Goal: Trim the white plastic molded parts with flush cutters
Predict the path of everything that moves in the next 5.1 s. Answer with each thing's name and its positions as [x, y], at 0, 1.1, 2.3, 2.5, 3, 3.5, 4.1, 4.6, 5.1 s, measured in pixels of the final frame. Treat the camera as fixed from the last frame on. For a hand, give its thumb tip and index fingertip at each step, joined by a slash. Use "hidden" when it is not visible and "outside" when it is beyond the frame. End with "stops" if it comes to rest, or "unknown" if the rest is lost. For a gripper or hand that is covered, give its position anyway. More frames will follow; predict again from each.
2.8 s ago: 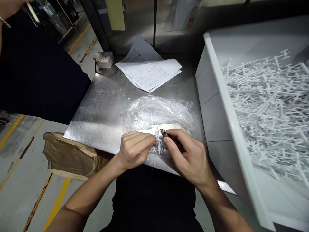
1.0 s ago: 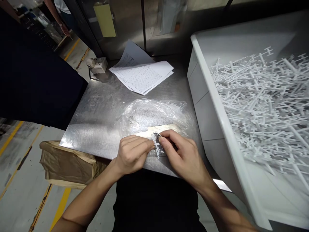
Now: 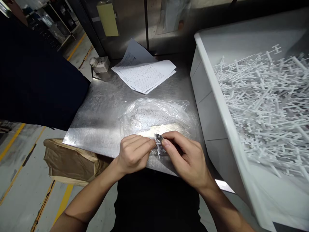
white plastic molded sprue: [158, 146] [159, 146] [150, 139] [151, 139] [151, 137] stops
left hand: [149, 143]/[157, 145] [153, 143]/[158, 144] [147, 137]/[147, 141] [148, 137]/[148, 142] [148, 136]/[149, 140] [147, 134]/[149, 135] [148, 136]/[149, 139] [148, 137]/[150, 138] [148, 136]/[151, 137]
right hand: [164, 140]/[161, 142] [163, 136]/[162, 144] [162, 142]/[158, 141] [162, 141]/[158, 141] [160, 140]/[156, 145] [160, 139]/[158, 144] [161, 146]/[156, 147] [162, 144]/[158, 148] [161, 138]/[162, 149]

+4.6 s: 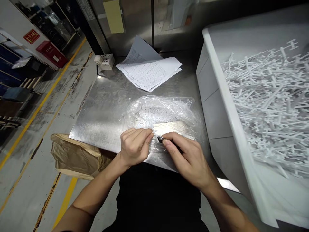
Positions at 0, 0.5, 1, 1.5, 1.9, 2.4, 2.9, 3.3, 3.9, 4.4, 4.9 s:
small black flush cutters: [161, 139] [161, 136] [168, 133] [166, 133] [166, 133] [165, 134] [163, 133] [167, 134] [165, 136] stops
white plastic molded sprue: [155, 135] [156, 133] [160, 138] [161, 142] [160, 142] [163, 143] [163, 142] [161, 140] [162, 142] stops
left hand: [151, 133]/[153, 135] [152, 133]/[154, 134] [156, 139]/[158, 142] [157, 142]/[158, 147] [157, 143]/[158, 147] [155, 143]/[159, 148] [158, 142]/[160, 145] [156, 140]/[159, 144] [156, 141]/[159, 145] [154, 142]/[161, 143] [155, 142]/[161, 142]
right hand: [165, 140]/[161, 144] [164, 134]/[165, 146] [171, 135]/[167, 137] [170, 134]/[165, 137] [170, 135]/[166, 138] [169, 136]/[165, 138] [167, 133]/[165, 141] [170, 136]/[166, 138] [170, 138]/[166, 140] [168, 137]/[166, 141] [168, 135]/[166, 142]

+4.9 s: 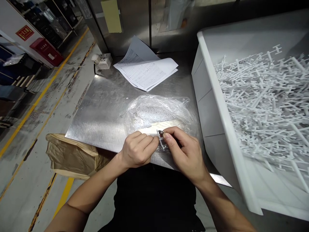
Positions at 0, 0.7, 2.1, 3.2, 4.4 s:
white plastic molded sprue: [161, 141] [161, 141] [151, 137] [151, 133] [154, 132]
left hand: [153, 140]/[158, 140] [152, 142]/[157, 141] [149, 134]/[147, 141] [149, 131]/[149, 137] [148, 131]/[149, 136]

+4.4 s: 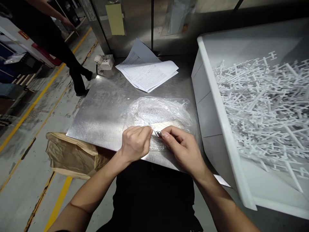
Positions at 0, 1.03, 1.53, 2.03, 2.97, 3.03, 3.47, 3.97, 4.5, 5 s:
small black flush cutters: [159, 134] [171, 134] [168, 133] [165, 133] [161, 141] [160, 141] [161, 144] [157, 142] [158, 143] [160, 140]
white plastic molded sprue: [154, 132] [138, 136] [76, 154] hidden hidden hidden hidden hidden hidden hidden
left hand: [149, 130]/[149, 136] [137, 139]/[140, 139] [73, 158]/[80, 155] [78, 146]/[81, 141] [114, 126]/[115, 127] [117, 122]/[117, 124] [131, 94]/[134, 97] [125, 100]/[127, 100] [127, 100]/[132, 98] [124, 103]/[122, 111]
right hand: [162, 131]/[163, 141] [172, 138]/[169, 133] unknown

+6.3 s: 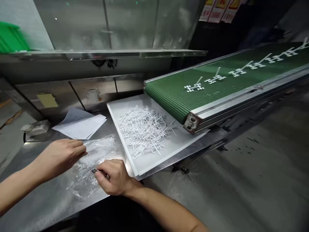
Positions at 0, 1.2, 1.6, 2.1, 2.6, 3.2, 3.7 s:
small black flush cutters: [95, 171] [98, 166] [103, 159] [100, 158] [101, 162] [99, 165] [99, 165]
white plastic molded sprue: [194, 87] hidden [81, 168] [94, 171] [98, 172] [100, 174] [101, 174]
right hand: [95, 173]/[97, 173] [99, 168]/[95, 166] [101, 165]/[103, 158] [100, 161]/[97, 157] [101, 165]/[102, 164] [100, 166]/[99, 167] [100, 165]/[100, 168]

